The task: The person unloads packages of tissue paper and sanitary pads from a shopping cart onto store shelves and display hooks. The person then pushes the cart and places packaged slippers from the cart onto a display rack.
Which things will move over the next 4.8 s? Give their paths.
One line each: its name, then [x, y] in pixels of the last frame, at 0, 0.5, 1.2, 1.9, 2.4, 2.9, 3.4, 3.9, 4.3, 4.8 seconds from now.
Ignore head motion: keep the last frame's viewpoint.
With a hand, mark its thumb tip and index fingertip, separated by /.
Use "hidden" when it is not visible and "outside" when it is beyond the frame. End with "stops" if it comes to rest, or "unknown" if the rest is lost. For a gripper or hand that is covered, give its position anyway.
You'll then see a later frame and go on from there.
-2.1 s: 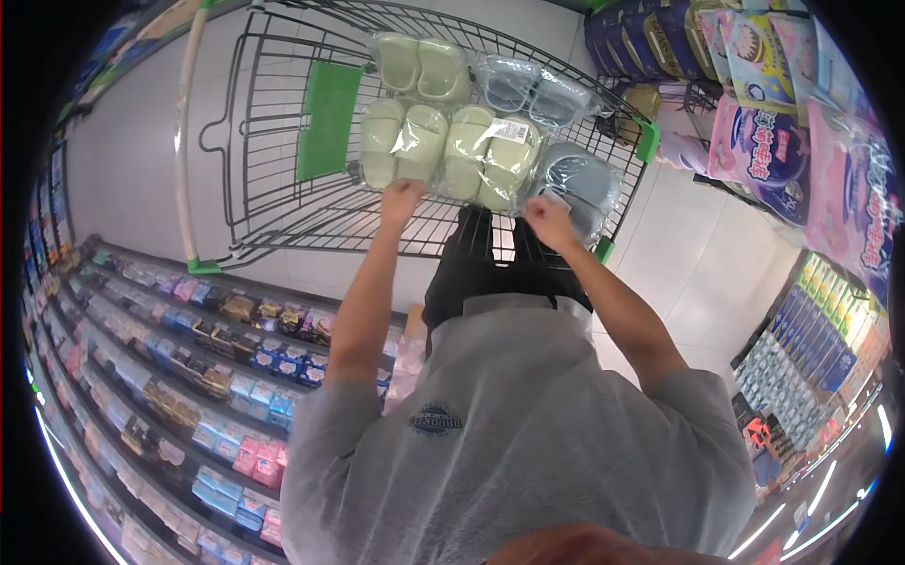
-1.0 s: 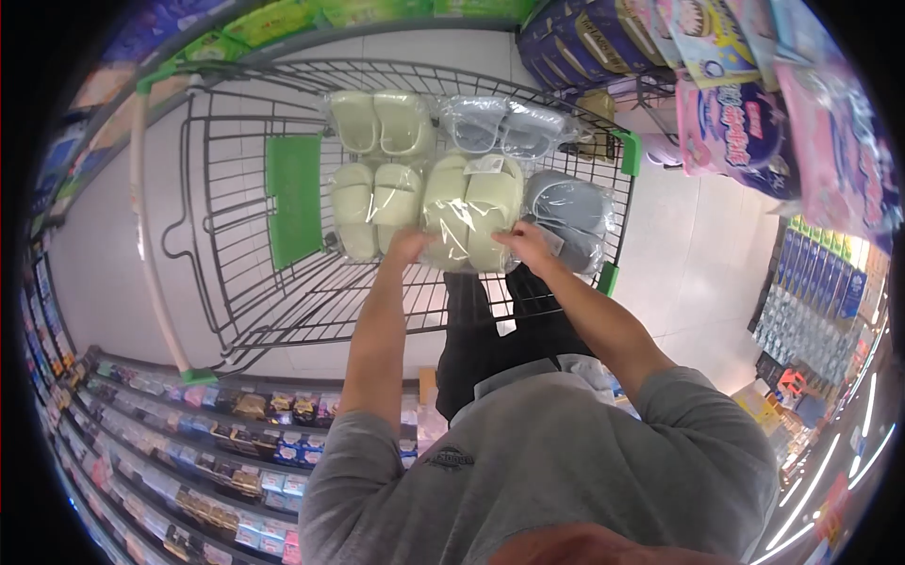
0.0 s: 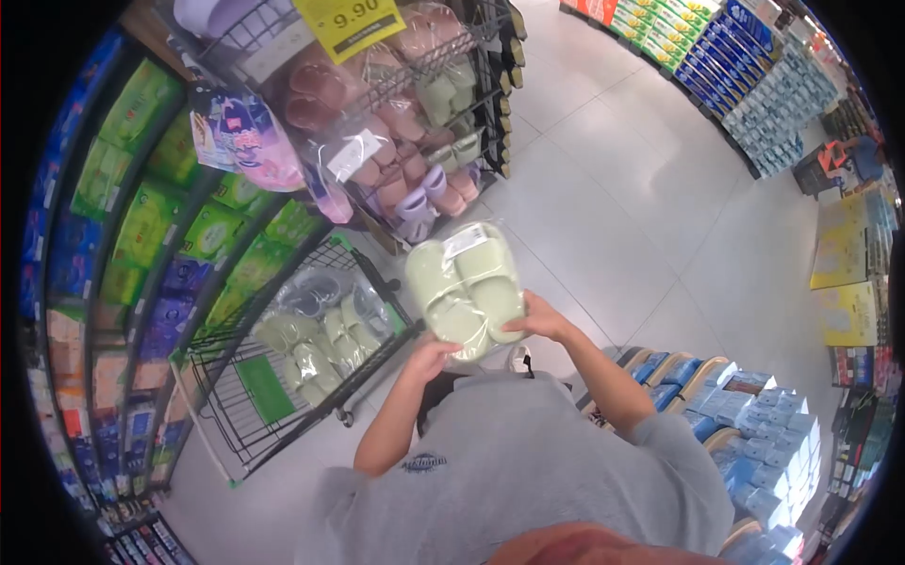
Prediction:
bagged pair of light green slippers: [464, 290] [511, 256] [457, 167] [443, 26] [442, 26] [455, 31] stops
left hand: [458, 346]/[460, 324] [489, 278]/[493, 275] [443, 197]/[442, 191] [436, 23]/[421, 25] [448, 27]/[422, 28] [483, 105]/[471, 91] [514, 428]/[517, 426] [498, 457]/[502, 454] [420, 445]/[425, 443] [287, 453]/[281, 454]
right hand: [505, 330]/[504, 299] [548, 270]/[544, 261] [491, 173]/[488, 160] [487, 3]/outside [487, 12]/outside [585, 221]/[587, 220] [502, 193]/[508, 194] [417, 355]/[420, 355] [382, 333]/[394, 334] [334, 378]/[343, 378]

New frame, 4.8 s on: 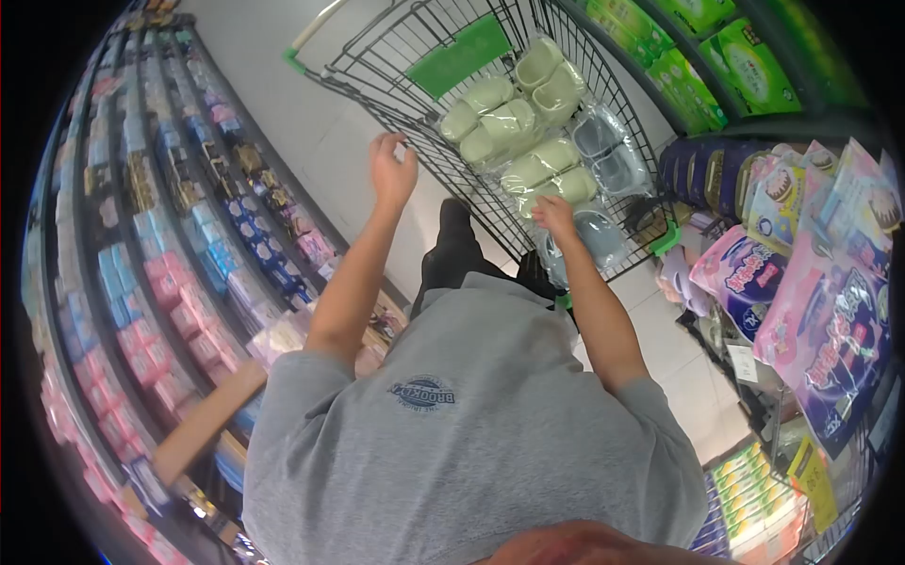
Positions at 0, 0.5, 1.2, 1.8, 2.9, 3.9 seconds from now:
bagged pair of light green slippers: [488, 120] [495, 111] [501, 119] [526, 106] [684, 436] [830, 413]
left hand: [410, 151]/[404, 138] [460, 97]/[457, 82] [471, 94]/[471, 89] [457, 92]/[473, 89] [671, 459]/[682, 448] [821, 435]/[833, 420]
right hand: [537, 196]/[536, 201] [484, 137]/[507, 141] [499, 126]/[512, 137] [513, 151]/[550, 152] [647, 492]/[655, 483] [809, 476]/[817, 464]

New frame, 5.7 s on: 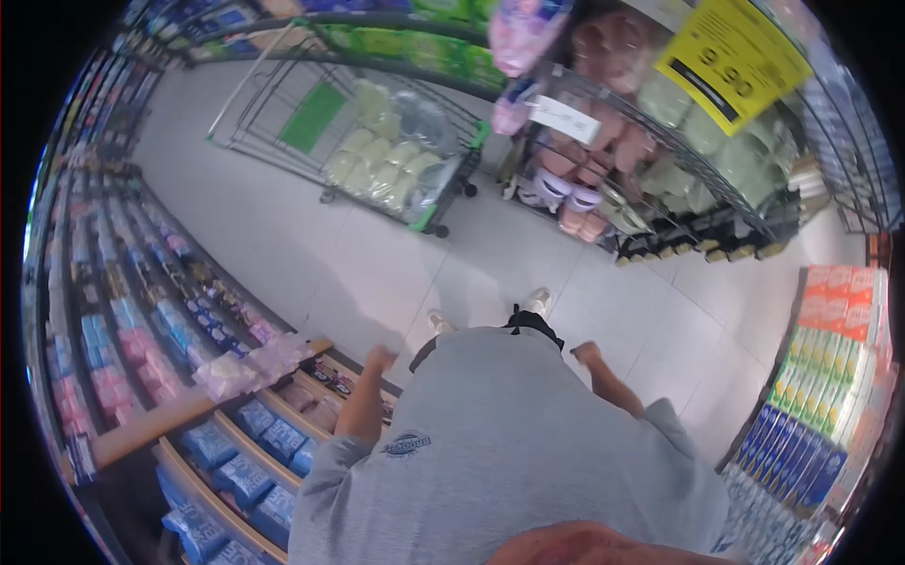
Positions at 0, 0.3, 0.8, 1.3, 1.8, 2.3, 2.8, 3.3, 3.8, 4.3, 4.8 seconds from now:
bagged pair of blue-grey slippers: [436, 184] [436, 184] [436, 184] [436, 184] [436, 184] [436, 184] [436, 184] [436, 184] [433, 194] [427, 194] [401, 181]
left hand: [397, 353]/[387, 357] [325, 410]/[328, 414] [326, 350]/[332, 350] [306, 319]/[310, 322] [287, 206]/[292, 206] [301, 115]/[307, 115] [337, 122]/[342, 126] [377, 142]/[381, 151] [410, 193]/[403, 202] [409, 196]/[406, 205] [349, 190]/[364, 190]
right hand: [570, 357]/[574, 353] [530, 347]/[526, 342] [165, 447]/[113, 430] unknown

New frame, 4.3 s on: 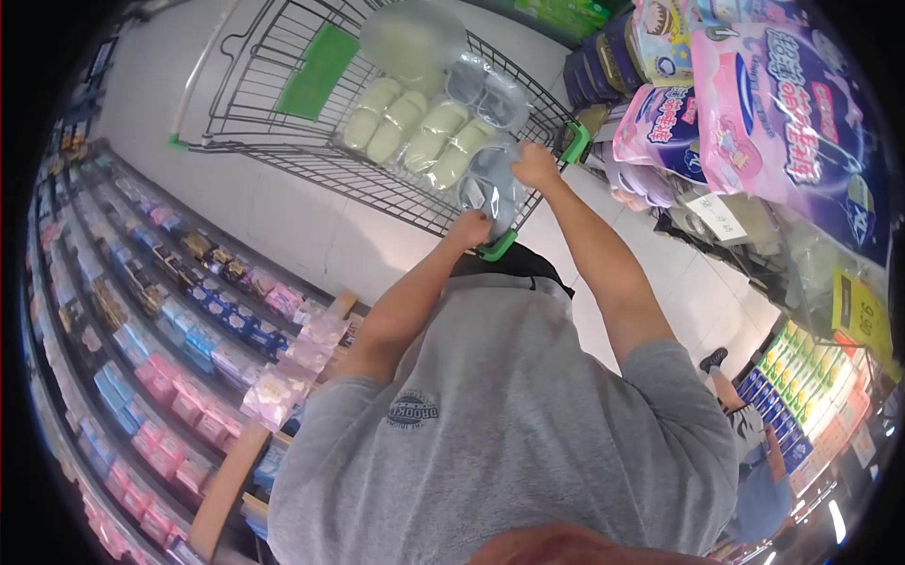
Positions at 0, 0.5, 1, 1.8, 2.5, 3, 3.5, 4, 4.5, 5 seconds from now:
bagged pair of blue-grey slippers: [493, 188] [484, 205] [582, 301] [754, 412] [831, 370] [854, 338] [889, 288] hidden hidden hidden
left hand: [493, 222]/[484, 227] [449, 279]/[461, 262] [535, 401]/[550, 366] [745, 453]/[755, 436] [829, 391]/[836, 375] [855, 355]/[860, 342] [887, 308]/[892, 300] unknown
right hand: [515, 165]/[522, 150] [544, 265]/[562, 229] [612, 440]/[626, 403] [746, 465]/[748, 457] [831, 412]/[830, 405] [856, 373]/[855, 367] [889, 322]/[891, 318] unknown

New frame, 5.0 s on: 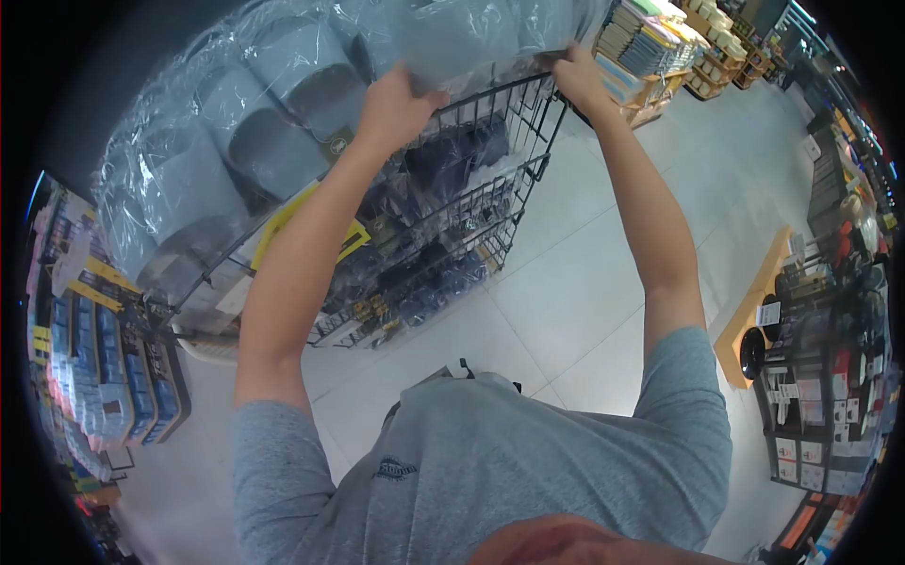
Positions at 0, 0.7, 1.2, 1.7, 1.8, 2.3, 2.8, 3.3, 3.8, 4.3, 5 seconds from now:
bagged pair of blue-grey slippers: [488, 31] [477, 44] [468, 53] hidden hidden hidden hidden hidden hidden hidden hidden
left hand: [444, 95]/[419, 78] [436, 106]/[407, 36] [349, 415]/[346, 398] outside [280, 535]/[283, 535] [187, 474]/[190, 474] [199, 464]/[202, 465] [116, 359]/[118, 358] [131, 327]/[132, 329] [133, 249]/[136, 251] [148, 217]/[151, 218]
right hand: [541, 53]/[545, 46] [520, 68]/[528, 16] [416, 319]/[417, 319] [368, 448]/[374, 448] [349, 435]/[357, 436] [200, 401]/[204, 399] [177, 373]/[182, 369] [163, 328]/[165, 329] [157, 267]/[160, 270] [154, 215]/[158, 209] [167, 205]/[170, 200]

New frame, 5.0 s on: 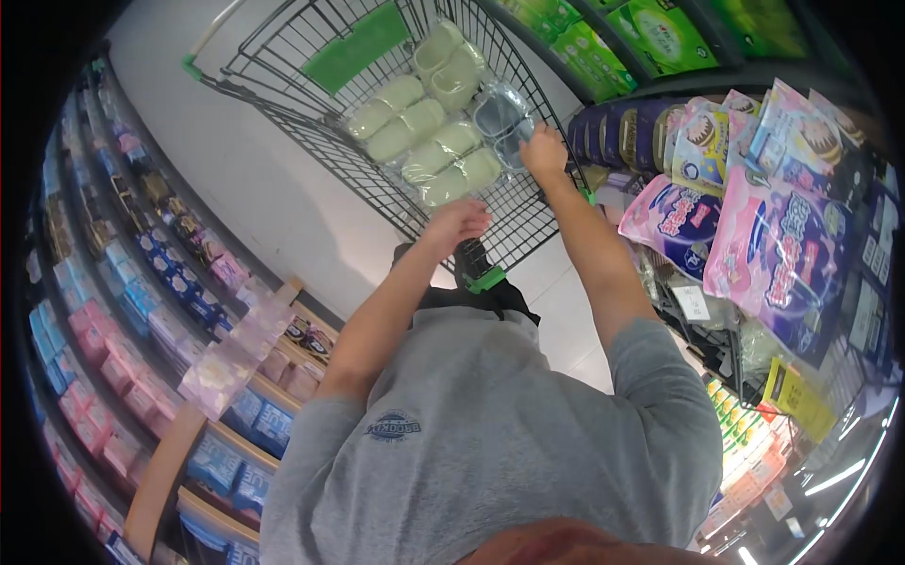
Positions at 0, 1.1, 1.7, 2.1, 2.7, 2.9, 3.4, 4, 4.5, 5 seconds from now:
bagged pair of blue-grey slippers: [508, 126] [447, 137] [455, 142] [554, 254] [644, 410] [659, 410] [714, 428] [757, 403] [786, 360] [852, 333]
left hand: [475, 208]/[483, 206] [417, 174]/[423, 163] [383, 196]/[388, 156] [513, 335]/[534, 297] [644, 453]/[654, 439] [665, 447]/[673, 436] [725, 445]/[730, 439] [765, 419]/[769, 412] [794, 385]/[799, 378] [848, 360]/[854, 355]
right hand: [524, 143]/[540, 128] [528, 157]/[518, 159] [498, 231]/[515, 199] [582, 405]/[612, 369] [632, 480]/[643, 471] [652, 475]/[661, 468] [710, 469]/[712, 467] [755, 443]/[758, 440] [789, 400]/[792, 395] [844, 363]/[848, 361]

